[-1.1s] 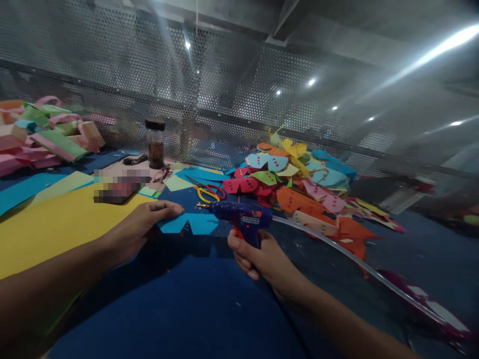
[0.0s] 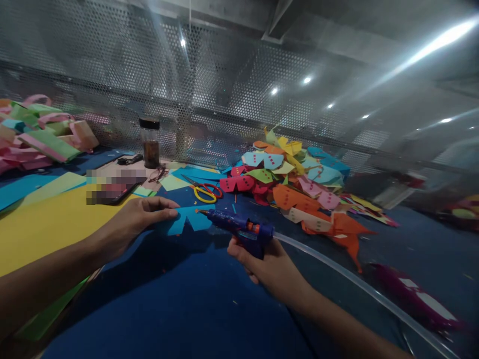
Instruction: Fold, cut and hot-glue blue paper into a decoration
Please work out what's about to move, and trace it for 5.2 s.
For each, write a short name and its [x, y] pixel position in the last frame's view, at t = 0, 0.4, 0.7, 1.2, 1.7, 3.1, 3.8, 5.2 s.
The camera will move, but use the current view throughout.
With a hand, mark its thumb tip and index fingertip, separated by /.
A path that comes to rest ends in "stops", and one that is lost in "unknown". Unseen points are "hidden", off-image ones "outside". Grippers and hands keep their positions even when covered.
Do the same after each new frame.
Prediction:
blue hot glue gun: [239, 228] [236, 234] [235, 234] [235, 233] [236, 234] [232, 238] [232, 238] [236, 235]
right hand: [225, 244]/[229, 247] [223, 249]/[225, 250] [223, 249]/[224, 247] [224, 248]/[226, 240] [224, 248]/[228, 245] [225, 249]/[243, 258] [226, 249]/[244, 257] [225, 246]/[238, 255]

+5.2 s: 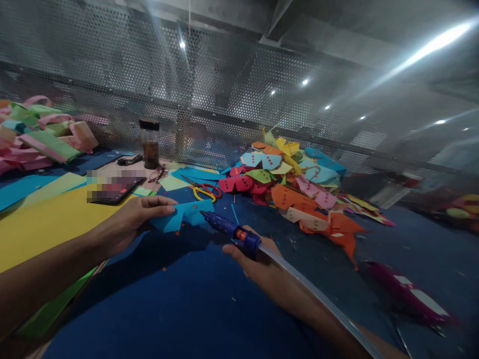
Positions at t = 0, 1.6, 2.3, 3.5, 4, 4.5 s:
blue paper butterfly cutout: [183, 212] hidden [169, 192] [173, 198] [180, 207] [182, 210]
blue hot glue gun: [234, 233] [216, 217] [216, 216] [237, 223] [236, 233] [233, 236]
right hand: [224, 244]/[237, 253] [208, 229]/[221, 239] [207, 228]/[217, 239] [223, 239]/[229, 243] [225, 247]/[234, 253] [224, 248]/[235, 252]

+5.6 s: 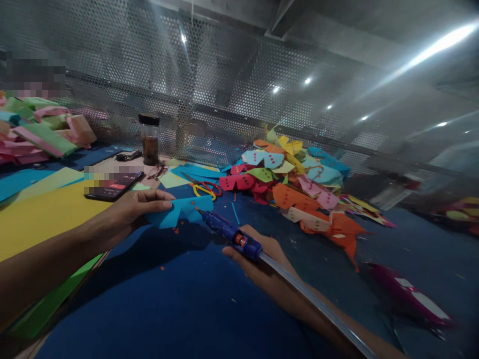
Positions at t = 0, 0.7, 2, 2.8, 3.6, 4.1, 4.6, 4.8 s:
blue paper butterfly cutout: [181, 207] [180, 205] [180, 206] [180, 206] [179, 204] [177, 201] [167, 189] [167, 188]
blue hot glue gun: [234, 235] [234, 235] [232, 235] [231, 236] [237, 230] [242, 221] [229, 225] [219, 222]
left hand: [176, 204]/[173, 201] [175, 201]/[171, 200] [175, 201]/[172, 199] [175, 202]/[172, 199] [174, 199]/[171, 198] [171, 199]/[169, 195] [160, 187]/[158, 184] [160, 186]/[158, 183]
right hand: [225, 248]/[235, 251] [226, 246]/[237, 252] [224, 246]/[243, 254] [224, 247]/[243, 254] [227, 242]/[241, 251] [224, 236]/[231, 246] [217, 241]/[224, 248] [208, 238]/[218, 246]

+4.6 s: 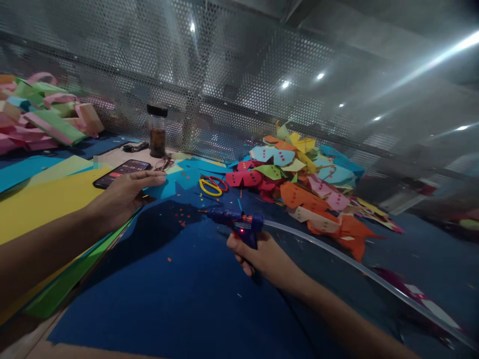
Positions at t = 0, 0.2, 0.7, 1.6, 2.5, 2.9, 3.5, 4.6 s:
blue paper butterfly cutout: [175, 182] [175, 180] [176, 181] [180, 187] [187, 197] stops
blue hot glue gun: [237, 221] [226, 218] [217, 216] [241, 217] [240, 226] stops
left hand: [169, 180]/[166, 177] [168, 178]/[165, 175] [170, 179]/[168, 175] [174, 184]/[172, 180] [181, 193]/[178, 191] stops
right hand: [225, 236]/[231, 244] [215, 233]/[224, 241] [208, 232]/[225, 250] [225, 232]/[231, 239] [230, 238]/[242, 244] stops

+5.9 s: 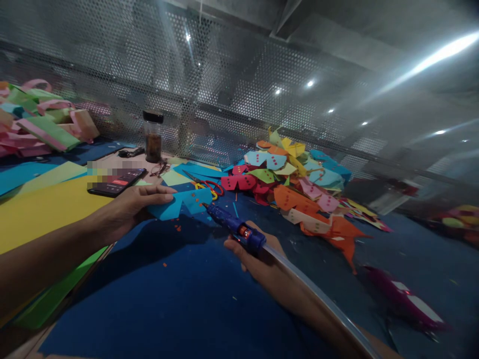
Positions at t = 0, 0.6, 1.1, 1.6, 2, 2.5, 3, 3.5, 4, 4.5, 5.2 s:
blue paper butterfly cutout: [183, 200] [182, 200] [183, 200] [185, 205] [195, 229] [209, 229] [209, 228] [200, 215] [203, 216] stops
blue hot glue gun: [238, 228] [234, 229] [234, 230] [249, 216] [251, 208] [258, 208] [256, 206] [229, 234] [220, 240] stops
left hand: [176, 197]/[174, 194] [176, 197]/[173, 194] [177, 196]/[174, 193] [179, 201]/[175, 198] [190, 221]/[183, 219] [190, 223]/[188, 218] [189, 219]/[186, 218] [186, 213]/[181, 209] [189, 214]/[183, 211] stops
right hand: [227, 240]/[237, 247] [226, 242]/[236, 248] [225, 242]/[236, 248] [233, 229]/[234, 233] [229, 224]/[230, 226] [234, 223]/[237, 223] [237, 219]/[238, 222] [219, 248]/[226, 253] [214, 254]/[228, 260] stops

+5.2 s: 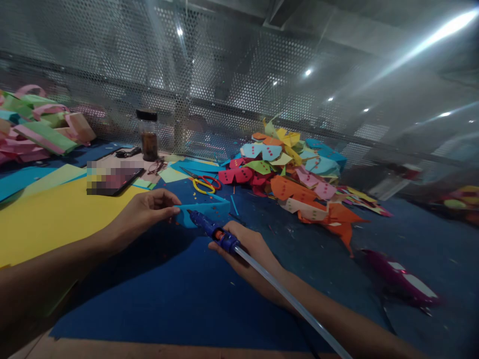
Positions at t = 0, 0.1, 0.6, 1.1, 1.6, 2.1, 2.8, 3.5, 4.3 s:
blue paper butterfly cutout: [201, 211] [201, 211] [202, 212] [202, 212] [202, 211] [201, 211] [201, 211] [186, 187] [167, 175]
blue hot glue gun: [215, 230] [215, 230] [214, 231] [214, 231] [214, 232] [214, 233] [214, 232] [229, 220] [205, 207]
left hand: [186, 210]/[180, 207] [186, 210]/[180, 207] [185, 210]/[181, 207] [186, 210]/[181, 207] [186, 210]/[180, 207] [186, 210]/[180, 207] [186, 210]/[180, 207] [168, 187]/[162, 185] [149, 179]/[144, 176]
right hand: [211, 243]/[225, 248] [211, 243]/[225, 248] [212, 243]/[226, 247] [215, 243]/[228, 247] [219, 246]/[226, 244] [219, 246]/[225, 242] [218, 244]/[226, 243] [213, 233]/[219, 237] [192, 221]/[204, 230]

